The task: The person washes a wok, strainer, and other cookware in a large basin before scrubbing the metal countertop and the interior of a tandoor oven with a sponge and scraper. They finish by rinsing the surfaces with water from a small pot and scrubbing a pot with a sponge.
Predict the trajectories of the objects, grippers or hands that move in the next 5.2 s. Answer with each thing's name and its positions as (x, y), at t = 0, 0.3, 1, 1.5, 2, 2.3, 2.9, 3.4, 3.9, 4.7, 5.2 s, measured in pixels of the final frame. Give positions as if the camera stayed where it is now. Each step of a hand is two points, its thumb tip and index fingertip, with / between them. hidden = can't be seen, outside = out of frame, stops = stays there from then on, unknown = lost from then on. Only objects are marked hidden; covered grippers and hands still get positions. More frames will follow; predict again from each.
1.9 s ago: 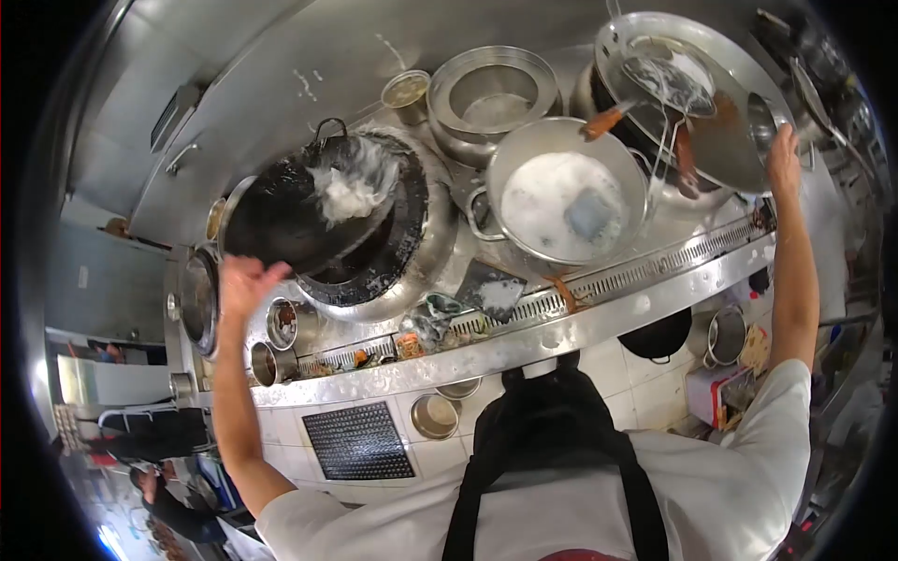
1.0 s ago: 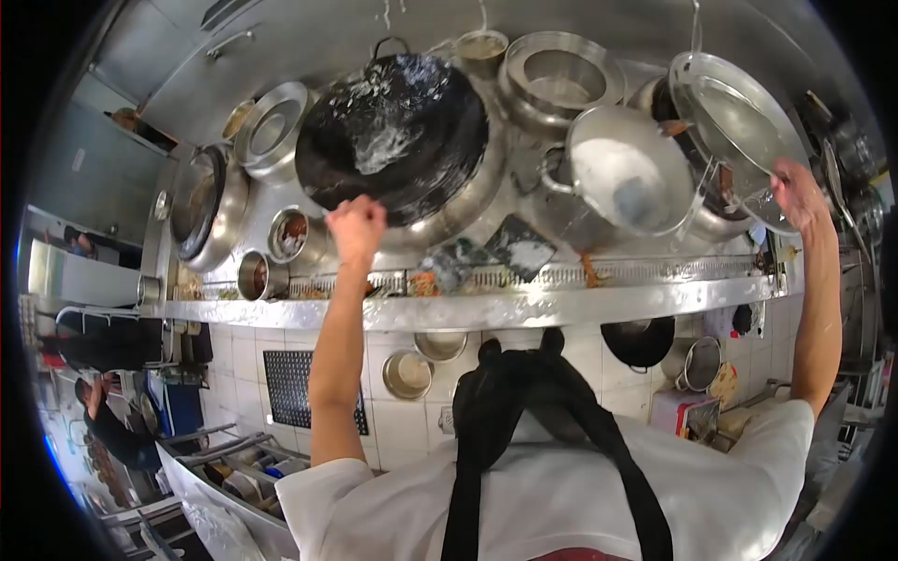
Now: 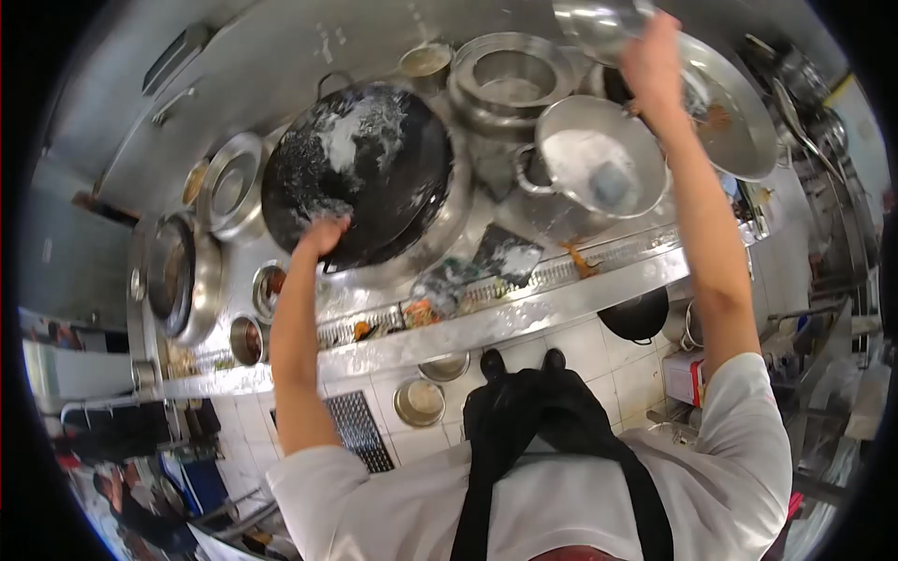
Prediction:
black wok: (351, 171) (345, 172) (258, 102) (719, 219) (672, 360) (649, 343) (648, 307) stops
small steel bowl: (603, 25) (761, 114) hidden hidden hidden hidden hidden (720, 147) stops
mesh strainer with wire handle: (692, 95) (692, 95) (692, 95) (692, 95) (692, 95) (692, 95) (692, 95) (692, 95) (692, 95) (670, 68) (691, 78)
left hand: (341, 220)/(327, 219) (369, 271)/(353, 276) unknown
right hand: (634, 45)/(646, 31) (767, 132)/(778, 131) (751, 340)/(760, 335) (726, 410)/(728, 403) (689, 486)/(687, 483) (653, 505)/(650, 503) (670, 460)/(667, 459) (702, 364)/(703, 359) (742, 129)/(738, 129) (707, 132)/(698, 119) (727, 124)/(716, 104)

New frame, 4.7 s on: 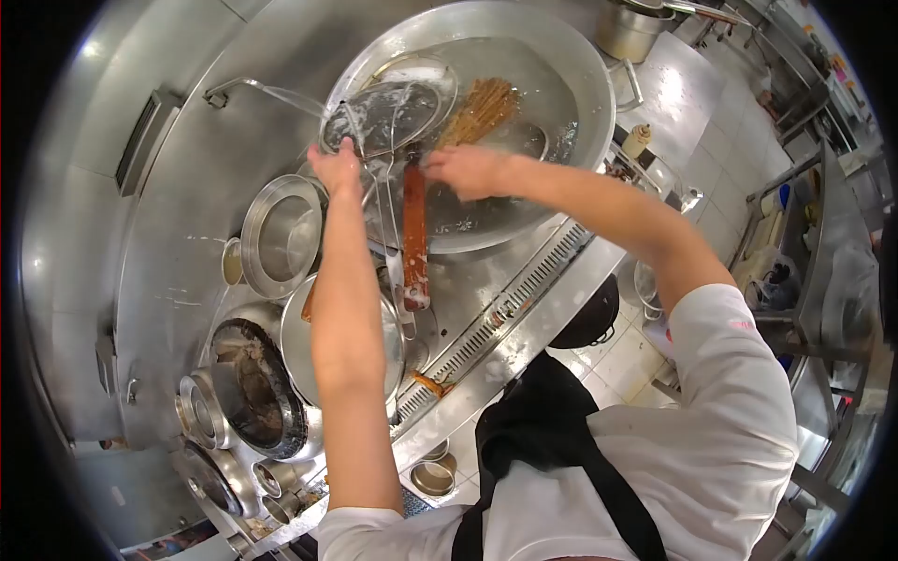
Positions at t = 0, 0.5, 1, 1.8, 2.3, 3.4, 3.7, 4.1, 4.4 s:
bamboo wok brush: (466, 129) (464, 132) (594, 142) (715, 172) (768, 367) (634, 555) outside outside hidden
mesh strainer with wire handle: (382, 118) (401, 118) (401, 118) (401, 118) (401, 118) hidden hidden hidden hidden
left hand: (350, 135)/(319, 141) (443, 215)/(426, 175) (496, 220)/(469, 180) (506, 189)/(485, 156) (488, 212)/(482, 178) (577, 370)/(587, 357) (602, 371)/(608, 359) (621, 388)/(624, 377) (646, 408)/(651, 394)
right hand: (458, 183)/(437, 171) (473, 152)/(439, 137) (760, 50)/(757, 38) (745, 178)/(743, 187) (783, 373)/(788, 370) outside outside outside outside

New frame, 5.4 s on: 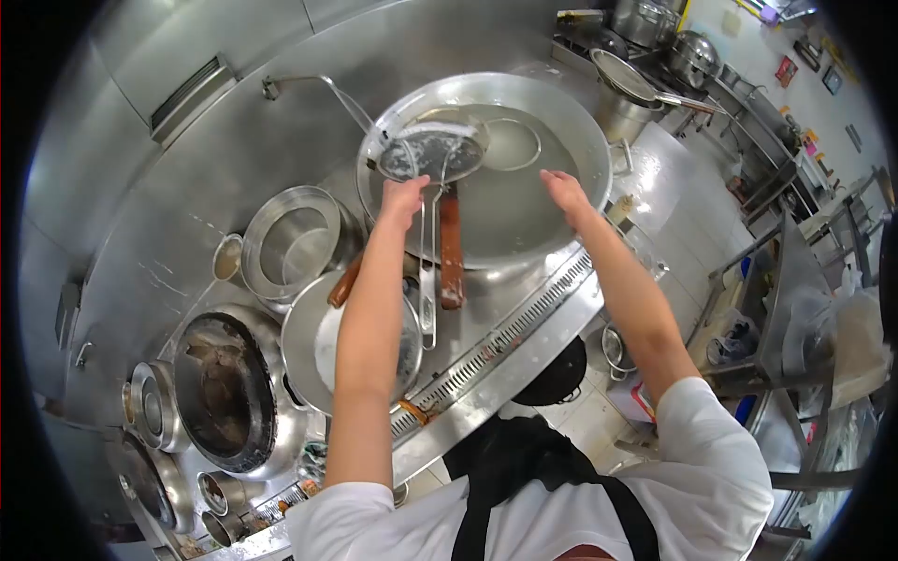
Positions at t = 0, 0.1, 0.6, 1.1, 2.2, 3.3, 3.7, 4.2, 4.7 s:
mesh strainer with wire handle: (431, 154) (429, 155) (434, 154) (446, 163) (376, 121) (416, 68) (392, 104) (381, 136) (375, 109)
left hand: (430, 182)/(418, 180) (422, 169)/(418, 170) (417, 166)/(423, 164) (430, 183)/(424, 184) (408, 110)/(403, 111) (412, 99)/(398, 88) (341, 100)/(340, 97) (339, 140)/(326, 129) (303, 125)/(300, 118)
right hand: (552, 180)/(555, 178) (543, 170)/(543, 172) (545, 160)/(543, 167) (539, 162)/(534, 170) (503, 211)/(492, 197) (520, 101)/(488, 112) (539, 176)/(527, 185) (514, 177)/(513, 176) (449, 185)/(458, 139)

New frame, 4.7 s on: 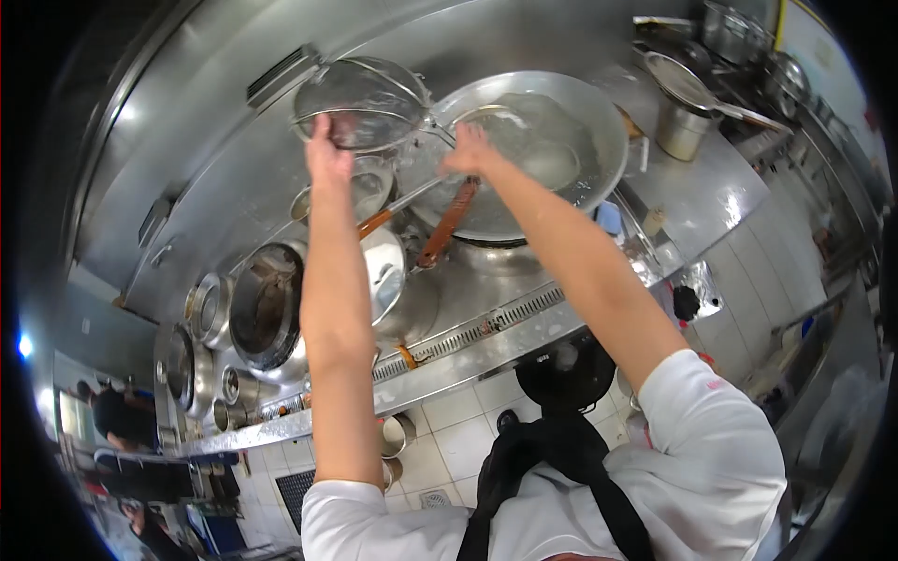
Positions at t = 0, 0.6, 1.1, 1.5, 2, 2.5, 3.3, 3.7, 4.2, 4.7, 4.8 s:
mesh strainer with wire handle: (361, 105) (733, 134) (755, 209) (755, 317) (762, 379) (659, 552) outside hidden hidden hidden hidden
mesh strainer with flat wooden handle: (491, 133) (491, 133) (491, 133) (491, 133) (491, 133) hidden hidden hidden (488, 137) (503, 126) (488, 109)
left hand: (324, 114)/(325, 109) (489, 124)/(492, 125) (591, 264)/(593, 260) (573, 322)/(577, 316) (709, 350)/(706, 352) (688, 500)/(692, 502) (501, 440)/(497, 428) (503, 441)/(508, 419) (486, 193)/(473, 173) (491, 185)/(484, 159) (482, 168)/(476, 149)
right hand: (435, 162)/(457, 127) (724, 202)/(736, 235) (722, 294)/(729, 303) (730, 318)/(738, 334) (681, 411)/(686, 414) outside outside (546, 548)/(553, 548) (636, 468)/(643, 466) (542, 174)/(563, 169) (517, 161)/(534, 163)

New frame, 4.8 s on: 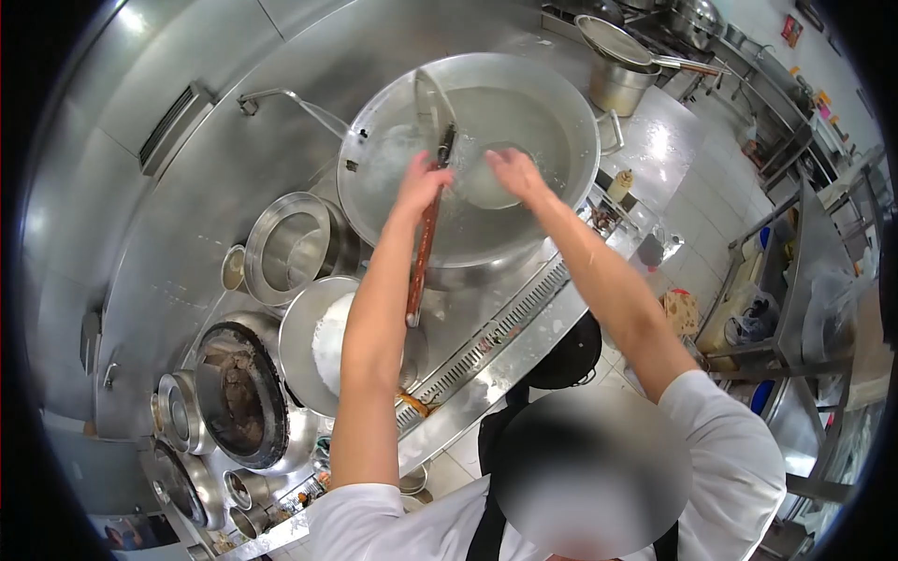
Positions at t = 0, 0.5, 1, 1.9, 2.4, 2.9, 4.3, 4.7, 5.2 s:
mesh strainer with flat wooden handle: (434, 107) (426, 132) (458, 127) (448, 116) (543, 18) (773, 408) outside (660, 490) (660, 490)
steel ladle with wooden handle: (406, 151) (414, 163) (423, 177) (442, 146) (515, 63) (737, 302) (616, 395) (622, 440) outside
left hand: (449, 180)/(430, 157) (441, 198)/(432, 202) (457, 224)/(421, 206) (477, 156)/(484, 157) (588, 130)/(593, 118) (724, 350)/(721, 344) (605, 414)/(614, 402) (611, 457)/(623, 442) (627, 502)/(646, 497)
right hand: (487, 162)/(502, 159) (467, 205)/(462, 209) (483, 223)/(490, 215) (523, 265)/(514, 226) (663, 215)/(711, 157) (789, 492)/(794, 489) outside (647, 522)/(652, 517) outside

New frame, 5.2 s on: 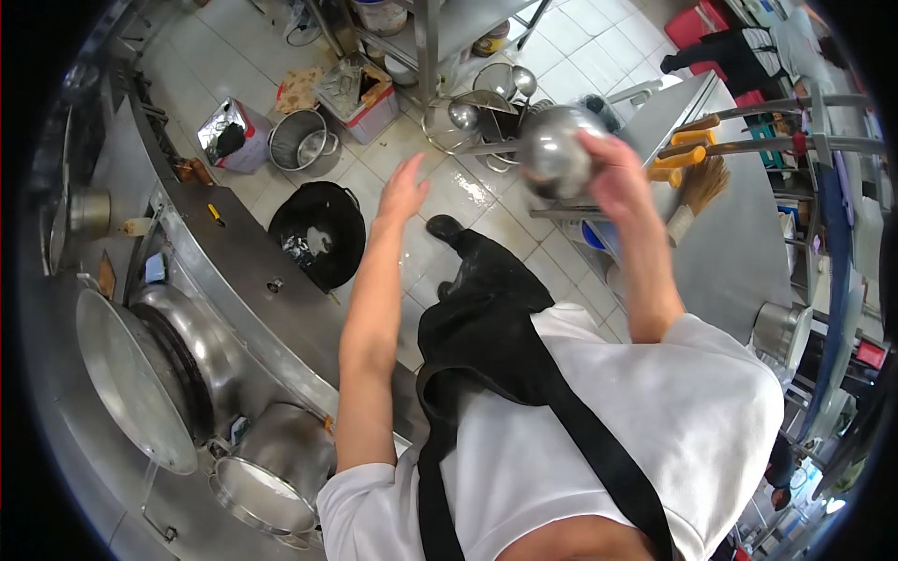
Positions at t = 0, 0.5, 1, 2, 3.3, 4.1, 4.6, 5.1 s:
small steel bowl: hidden hidden hidden (160, 392) (146, 272) (148, 291) (150, 304) (150, 304)
steel ladle with wooden handle: (561, 151) (581, 102) (533, 109) hidden hidden hidden hidden hidden
swivel faucet spout: (152, 522) (152, 522) (152, 522) (152, 522) (152, 522) (135, 509) hidden hidden
left hand: (423, 182)/(419, 155) (316, 291)/(298, 280) (331, 351)/(320, 349) (165, 404)/(167, 420) (143, 495)/(148, 497) (113, 468)/(118, 472) outside (404, 485)/(403, 470)
right hand: (580, 131)/(571, 128) (602, 94)/(599, 94) (546, 99)/(547, 108) (295, 193)/(297, 185) (159, 246)/(156, 236) (151, 251)/(155, 245) (79, 287)/(81, 289) (73, 286)/(75, 283)

